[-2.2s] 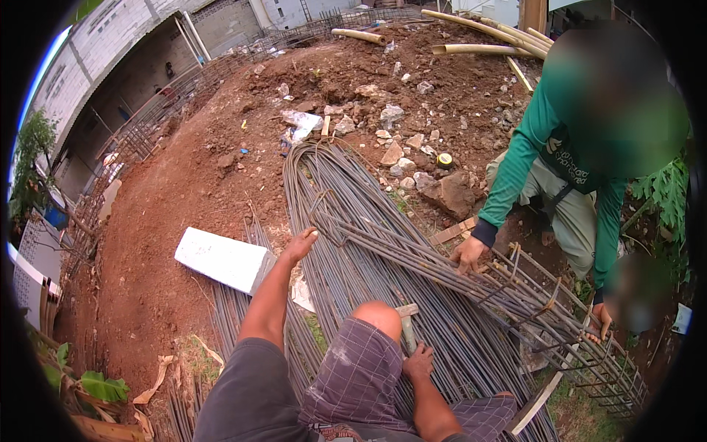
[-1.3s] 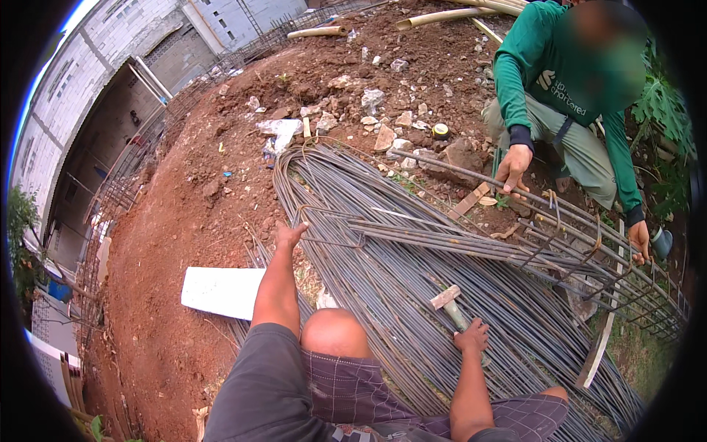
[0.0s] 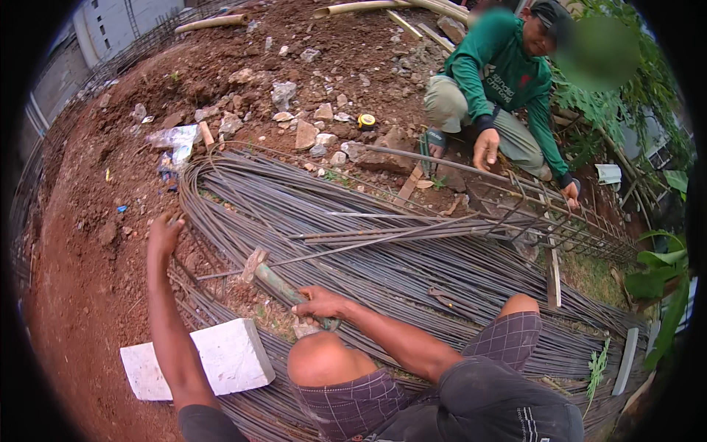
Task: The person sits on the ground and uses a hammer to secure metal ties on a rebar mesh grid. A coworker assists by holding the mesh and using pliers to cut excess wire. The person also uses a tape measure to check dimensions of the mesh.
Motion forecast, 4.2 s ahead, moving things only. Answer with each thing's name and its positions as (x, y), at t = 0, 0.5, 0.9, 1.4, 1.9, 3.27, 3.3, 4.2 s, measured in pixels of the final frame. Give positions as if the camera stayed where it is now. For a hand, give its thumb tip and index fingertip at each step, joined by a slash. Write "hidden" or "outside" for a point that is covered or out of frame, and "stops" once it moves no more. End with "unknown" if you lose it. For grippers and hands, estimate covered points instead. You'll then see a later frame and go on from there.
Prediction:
short sledge hammer: (282, 287) (346, 299) (365, 317) stops
yellow and black tape measure: (366, 122) (366, 122) (366, 122) (366, 122) (366, 122) (357, 122) (362, 124) (340, 137)
bunch of rectangular steel stirrups: (183, 252) (199, 304) (201, 305) (204, 305) stops
left hand: (180, 220)/(177, 219) (168, 280)/(156, 271) (300, 244)/(299, 221) (450, 296)/(438, 256) (457, 365)/(421, 338) (360, 128)/(353, 115) (358, 130)/(352, 116) (338, 142)/(328, 127)
right hand: (293, 311)/(296, 308) (374, 330)/(368, 308) (388, 339)/(378, 328) (475, 284)/(468, 268) (530, 288)/(542, 271) (557, 328)/(565, 316) (557, 332)/(566, 321) (588, 289)/(593, 274)

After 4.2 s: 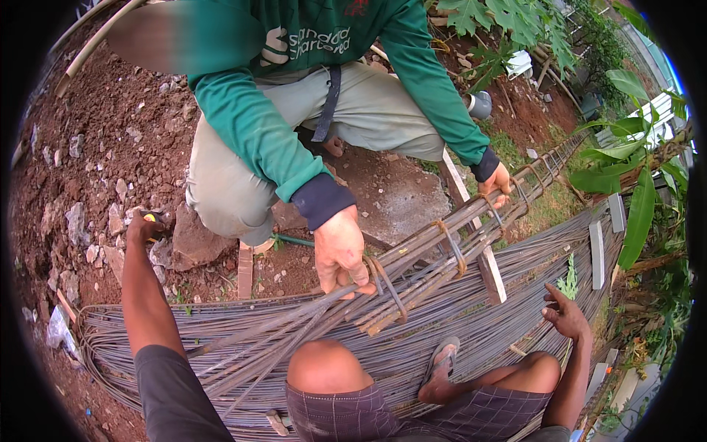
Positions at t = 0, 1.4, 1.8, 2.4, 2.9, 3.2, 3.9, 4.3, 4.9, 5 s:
yellow and black tape measure: (154, 222) (475, 341) (447, 326) (443, 361) (407, 348) (437, 307) (452, 222) (443, 225) (465, 215) (467, 216)
left hand: (156, 229)/(139, 214) (461, 332)/(432, 303) (442, 340)/(408, 303) (436, 379)/(410, 343) (381, 346)/(367, 334) (210, 360)/(217, 359) (128, 332)/(133, 333) (126, 342)/(128, 328) (137, 339)/(136, 326) (140, 338)/(138, 324)
right hand: (543, 316)/(549, 285) (482, 368)/(481, 336) (460, 338)/(418, 283) (492, 334)/(407, 314) (424, 395)/(366, 327) (443, 340)/(396, 277) (454, 244)/(432, 220) (450, 248)/(426, 224) (466, 232)/(441, 212) (466, 230)/(445, 212)

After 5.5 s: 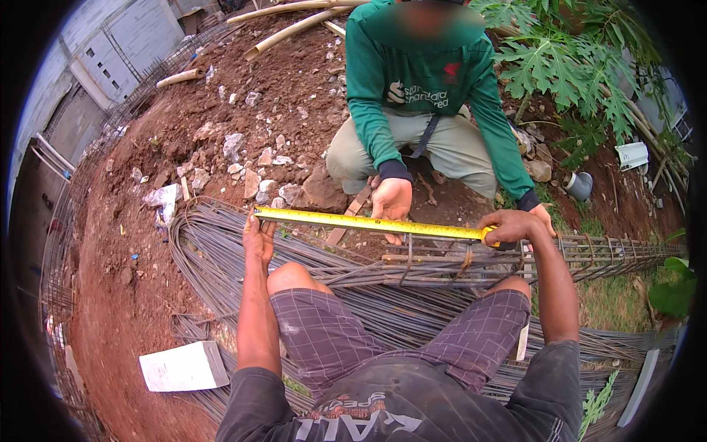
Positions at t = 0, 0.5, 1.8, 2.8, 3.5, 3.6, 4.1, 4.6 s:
yellow and black tape measure: (493, 235) (489, 234) (496, 233) (522, 263) (515, 388) (502, 396) (487, 391) hidden
left hand: (252, 216)/(255, 208) (259, 219)/(261, 208) (263, 220)/(265, 210) (226, 215)/(237, 211) (383, 193)/(390, 187) (442, 222)/(445, 212) (453, 268)/(453, 258) (426, 335)/(428, 317)
right hand: (488, 244)/(480, 233) (484, 243)/(475, 234) (491, 243)/(485, 235) (522, 278)/(512, 255) (514, 386)/(527, 380) (504, 387)/(514, 387) (480, 386)/(502, 390) (566, 316)/(577, 311)

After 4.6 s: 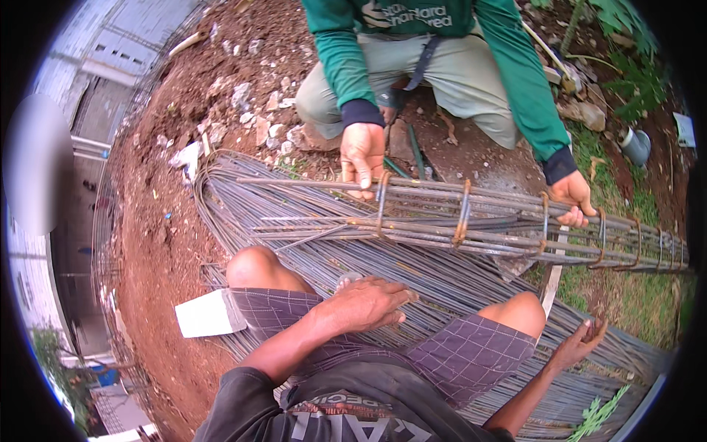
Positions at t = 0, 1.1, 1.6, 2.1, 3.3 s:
left hand: (400, 319)/(410, 297) (297, 377)/(298, 374) (325, 390)/(328, 390) (325, 403)/(325, 401) (366, 380)/(373, 381)
right hand: (591, 322)/(605, 319) (520, 182)/(519, 158) (516, 188)/(521, 175) (510, 169)/(515, 148) (513, 178)/(519, 166)

